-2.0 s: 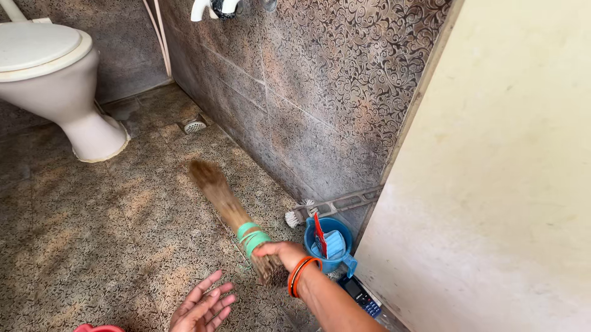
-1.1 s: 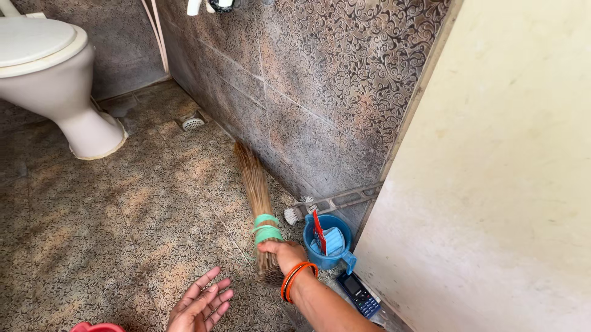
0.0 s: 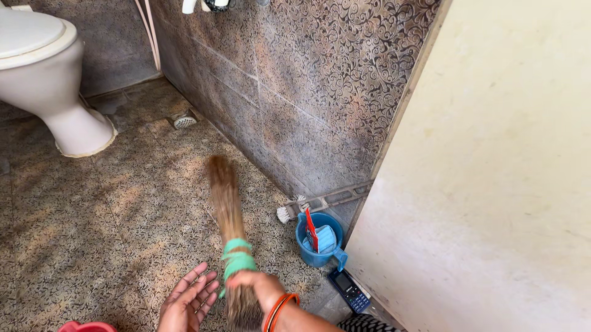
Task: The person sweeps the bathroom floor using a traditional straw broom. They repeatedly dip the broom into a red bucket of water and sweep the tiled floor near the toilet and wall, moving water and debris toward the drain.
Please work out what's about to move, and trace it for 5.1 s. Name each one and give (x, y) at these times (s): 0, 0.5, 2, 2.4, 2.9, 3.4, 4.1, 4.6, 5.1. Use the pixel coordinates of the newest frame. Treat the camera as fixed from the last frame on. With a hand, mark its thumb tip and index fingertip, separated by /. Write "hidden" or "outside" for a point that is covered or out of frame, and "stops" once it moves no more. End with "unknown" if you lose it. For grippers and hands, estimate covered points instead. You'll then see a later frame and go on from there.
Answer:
straw broom with green binding: (234, 235) (218, 249) (251, 263) (230, 246) (219, 258) (204, 240) (206, 223) (258, 196) (203, 223)
left hand: (198, 281)/(203, 267) (187, 279)/(192, 267) (191, 281)/(195, 269) (179, 293)/(185, 282) (183, 289)/(188, 278) (178, 286)/(182, 274) (177, 289)/(182, 277) (181, 288)/(186, 275) (181, 285)/(187, 272)
right hand: (232, 279)/(231, 283) (208, 316)/(206, 307) (217, 320)/(225, 314) (216, 307)/(224, 302) (200, 330)/(214, 318) (219, 292)/(232, 281) (221, 263)/(229, 256) (257, 228)/(260, 230) (229, 250)/(234, 252)

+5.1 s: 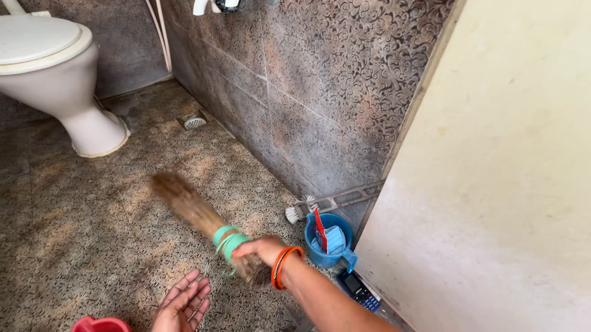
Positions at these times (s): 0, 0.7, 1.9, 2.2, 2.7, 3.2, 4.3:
straw broom with green binding: (211, 226) (213, 231) (213, 234) (266, 205) (201, 247) (262, 205) (250, 217)
right hand: (238, 253)/(242, 255) (239, 269)/(256, 252) (247, 263)/(254, 253) (275, 234)/(281, 237) (238, 281)/(254, 257) (271, 242)/(277, 236) (258, 262)/(276, 241)

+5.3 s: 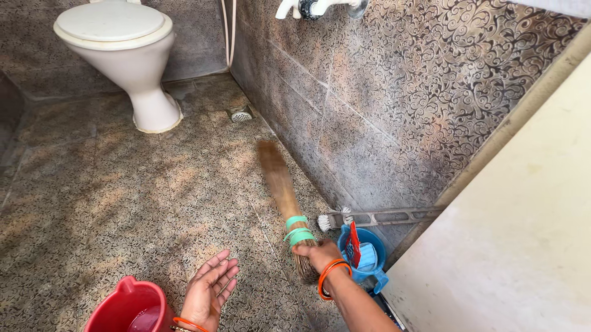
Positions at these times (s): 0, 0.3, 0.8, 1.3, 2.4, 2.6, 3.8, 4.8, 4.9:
straw broom with green binding: (290, 210) (271, 225) (238, 244) (292, 211) (244, 240) stops
right hand: (292, 251)/(306, 247) (270, 281)/(278, 274) (266, 302)/(283, 265) (290, 257)/(309, 244) (258, 309)/(283, 267) (258, 311)/(283, 268) (254, 315)/(278, 276) (245, 305)/(272, 284) (247, 306)/(271, 284)

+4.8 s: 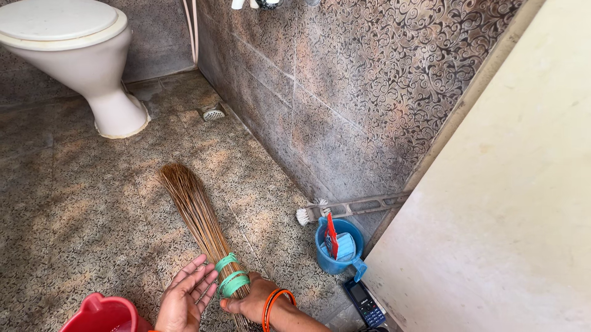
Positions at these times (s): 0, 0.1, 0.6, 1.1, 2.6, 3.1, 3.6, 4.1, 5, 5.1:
straw broom with green binding: (214, 246) (215, 247) (210, 255) (246, 222) (231, 230) (228, 224) (241, 224) (204, 246) (201, 254) (208, 250)
left hand: (197, 271)/(203, 258) (198, 270)/(203, 258) (198, 271)/(203, 257) (193, 273)/(199, 258) (198, 274)/(204, 270) (199, 272)/(204, 269) (200, 272)/(206, 269) (197, 277)/(203, 272) stops
right hand: (220, 308)/(249, 283) (222, 309)/(248, 284) (218, 329)/(235, 312) (249, 260)/(251, 263) (236, 273)/(236, 266) (246, 251)/(244, 262) (244, 266)/(248, 256) (236, 286)/(244, 265) (232, 312)/(242, 275) (237, 302)/(250, 267)

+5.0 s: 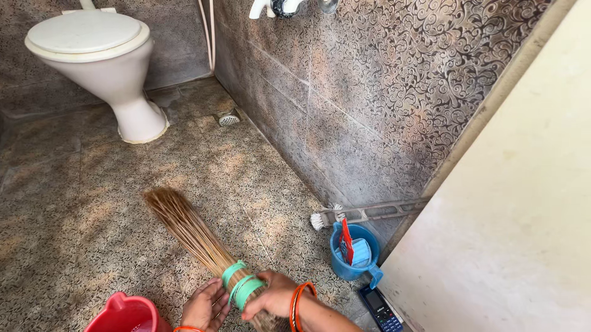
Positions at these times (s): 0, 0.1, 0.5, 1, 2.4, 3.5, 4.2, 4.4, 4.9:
straw broom with green binding: (216, 258) (223, 255) (257, 240) (223, 258) (249, 242) (244, 246) (196, 278) (221, 254) (244, 249)
right hand: (246, 317)/(256, 280) (251, 307)/(263, 273) (248, 299)/(272, 273) (245, 323)/(254, 287) (252, 298)/(273, 268) (258, 299)/(277, 265) (257, 328)/(260, 280) (265, 307)/(277, 266) (254, 312)/(269, 285)

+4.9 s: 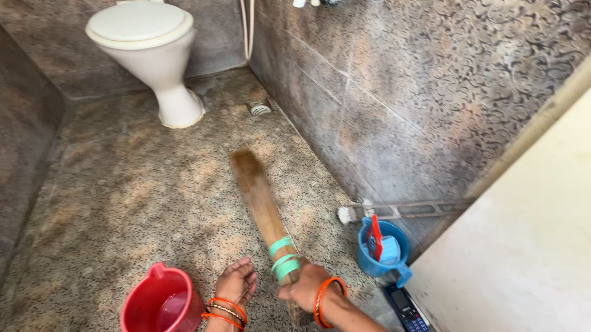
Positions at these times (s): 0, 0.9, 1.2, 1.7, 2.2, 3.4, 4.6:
straw broom with green binding: (274, 234) (263, 281) (266, 291) (251, 314) (267, 305) (277, 304) (246, 308)
left hand: (249, 266)/(248, 260) (277, 284)/(278, 286) (281, 291)/(284, 297) (274, 319)/(272, 319) (281, 318)/(280, 324) (286, 331)/(272, 306) (267, 326)/(246, 308)
right hand: (282, 295)/(296, 272) (279, 331)/(296, 315) (294, 322)/(295, 316) (309, 301)/(312, 303) (323, 309)/(326, 312) (331, 323)/(332, 322) (306, 326)/(307, 321)

